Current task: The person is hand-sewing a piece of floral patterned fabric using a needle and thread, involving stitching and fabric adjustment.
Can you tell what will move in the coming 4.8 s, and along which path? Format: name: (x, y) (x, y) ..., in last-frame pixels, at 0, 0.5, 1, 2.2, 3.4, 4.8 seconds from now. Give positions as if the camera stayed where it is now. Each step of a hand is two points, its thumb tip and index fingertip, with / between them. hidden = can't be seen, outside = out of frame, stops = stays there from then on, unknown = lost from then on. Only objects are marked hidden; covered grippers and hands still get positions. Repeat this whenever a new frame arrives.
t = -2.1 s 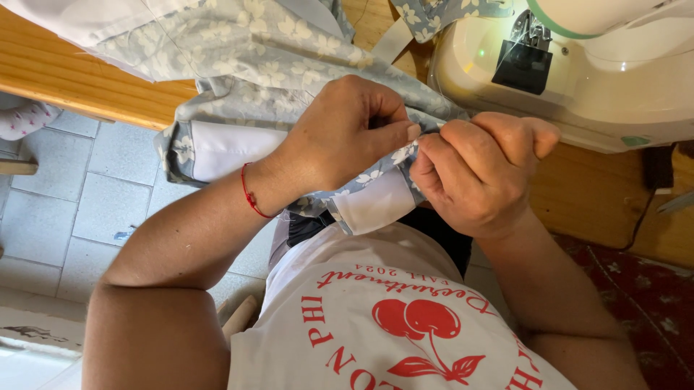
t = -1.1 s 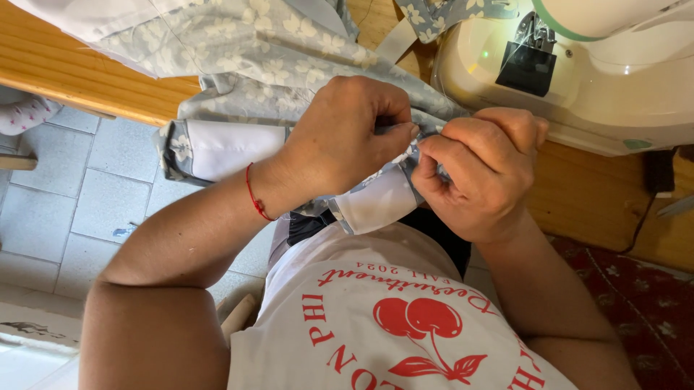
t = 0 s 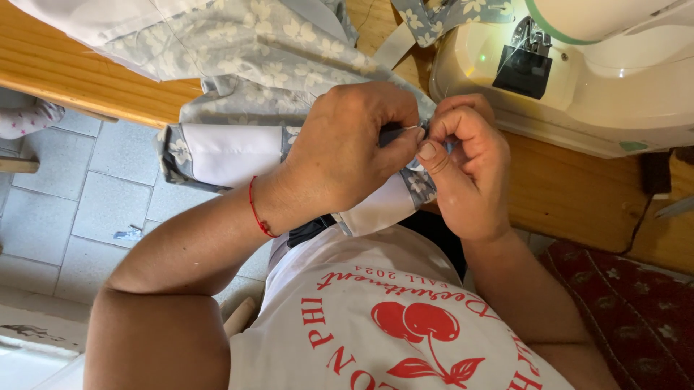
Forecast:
blue floral garment with white lining: (291, 92) (289, 91) (287, 91) (311, 105) (291, 48) (306, 93)
left hand: (406, 136)/(384, 145) (403, 141)/(379, 148) (398, 151)/(384, 146) (260, 116)/(284, 119) (378, 136)/(346, 138) (264, 117)/(253, 119)
right hand: (422, 140)/(432, 150) (439, 143)/(447, 148) (444, 136)/(454, 141) (478, 126)/(491, 132) (402, 150)/(417, 123) (486, 124)/(476, 129)

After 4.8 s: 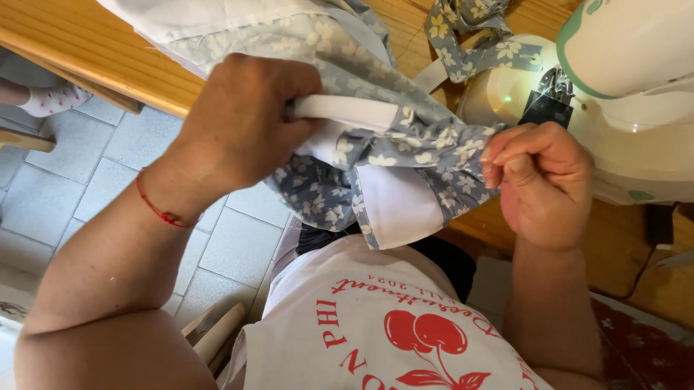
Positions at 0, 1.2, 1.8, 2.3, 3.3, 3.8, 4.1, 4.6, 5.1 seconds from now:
blue floral garment with white lining: (352, 108) (362, 133) (371, 141) (371, 127) (370, 136) (367, 58) (352, 56) (358, 149) (361, 144)
right hand: (514, 157)/(503, 160) (488, 191)/(479, 197) (509, 198)/(499, 204) (510, 195)/(498, 200) (513, 196)/(499, 200) (514, 192)/(496, 197) (512, 197)/(493, 202) (489, 181)/(477, 195) (505, 195)/(486, 199)

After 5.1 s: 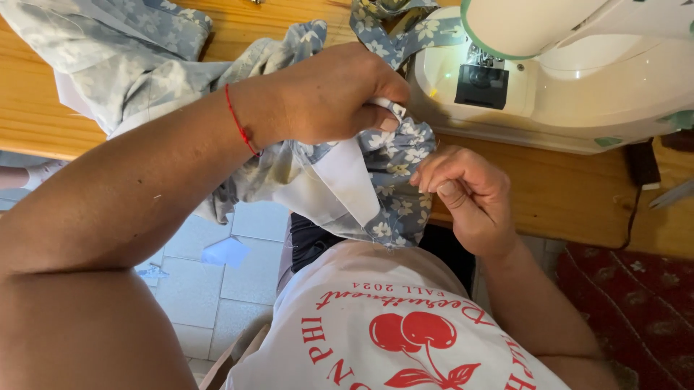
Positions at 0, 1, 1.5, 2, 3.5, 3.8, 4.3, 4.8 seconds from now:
blue floral garment with white lining: (293, 163) (285, 141) (283, 144) (283, 161) (237, 127) (236, 128) (239, 126) (242, 129)
left hand: (396, 126)/(367, 117) (374, 89)/(314, 80) (362, 91)/(311, 87) (385, 102)/(333, 105) (379, 113)/(385, 120) stops
right hand: (443, 182)/(431, 189) (469, 191)/(492, 152) (477, 130)/(470, 139) (410, 145)/(419, 134) (398, 119)/(394, 128) (396, 117)/(392, 130) (401, 112)/(394, 121) (409, 110)/(398, 129)

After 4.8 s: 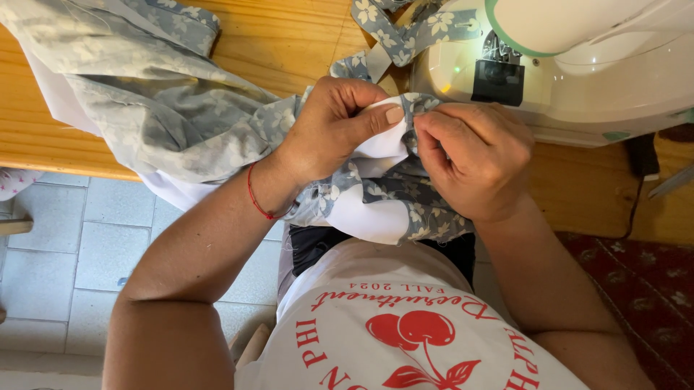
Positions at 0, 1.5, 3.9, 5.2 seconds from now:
blue floral garment with white lining: (255, 130) (263, 127) (245, 112) (245, 112)
red and black handled scissors: (673, 182) (673, 182) hidden (505, 161)
left hand: (400, 112)/(404, 119) (406, 125)/(400, 133) (390, 108)/(391, 100) (385, 105)/(391, 96)
right hand: (432, 107)/(422, 127) (442, 113)/(426, 128) outside/(689, 181) (413, 110)/(416, 126)

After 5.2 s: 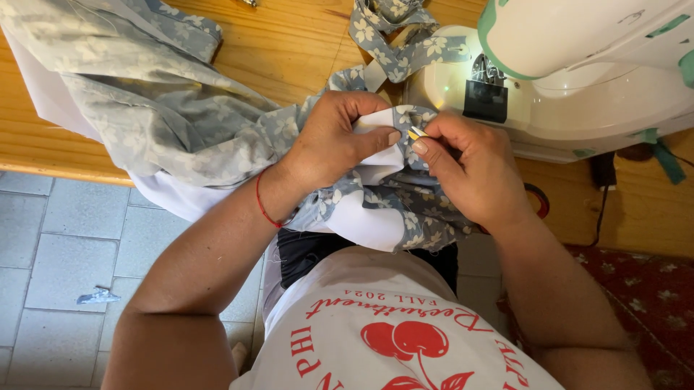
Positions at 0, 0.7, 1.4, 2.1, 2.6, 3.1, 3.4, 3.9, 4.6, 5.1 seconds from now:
red and black handled scissors: (510, 190) (505, 188) (503, 189) (501, 189) (509, 181) (498, 180) (484, 174) (495, 177) (457, 150) (512, 199)
left hand: (397, 133)/(403, 126) (398, 133)/(400, 131) (399, 126)/(401, 132) (398, 129)/(397, 136) (395, 128)/(390, 149) (402, 121)/(348, 140) (404, 124)/(361, 151) (412, 122)/(369, 147) (411, 124)/(393, 145) (407, 127)/(389, 147)
right hand: (423, 139)/(425, 154) (417, 138)/(421, 152) (421, 136)/(421, 151) (415, 140)/(418, 156) (403, 135)/(418, 157) (416, 152)/(428, 137) (397, 139)/(418, 144) (416, 141)/(439, 145) (419, 138)/(438, 151) (426, 136)/(441, 139)

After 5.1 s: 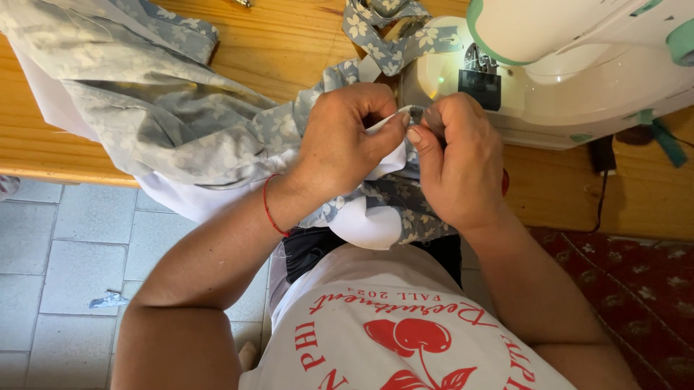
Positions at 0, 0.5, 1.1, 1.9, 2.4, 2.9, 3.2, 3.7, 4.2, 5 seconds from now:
red and black handled scissors: (502, 182) (459, 123) (515, 191) (513, 191) (515, 191) (507, 195) (501, 195) (506, 182) (514, 195) (513, 195)
left hand: (399, 117)/(382, 137) (404, 111)/(368, 139) (401, 131)/(390, 144) (401, 131)/(386, 145) (400, 133)/(385, 149) (398, 134)/(384, 152) (399, 136)/(391, 152) (399, 136)/(396, 142) stops
right hand: (418, 125)/(433, 128) (454, 138)/(455, 79) (411, 144)/(422, 158) (407, 145)/(416, 156) (408, 147)/(415, 154) (408, 143)/(421, 160) (407, 145)/(418, 162) (401, 147)/(410, 150) (408, 139)/(424, 150) (405, 137)/(421, 154)

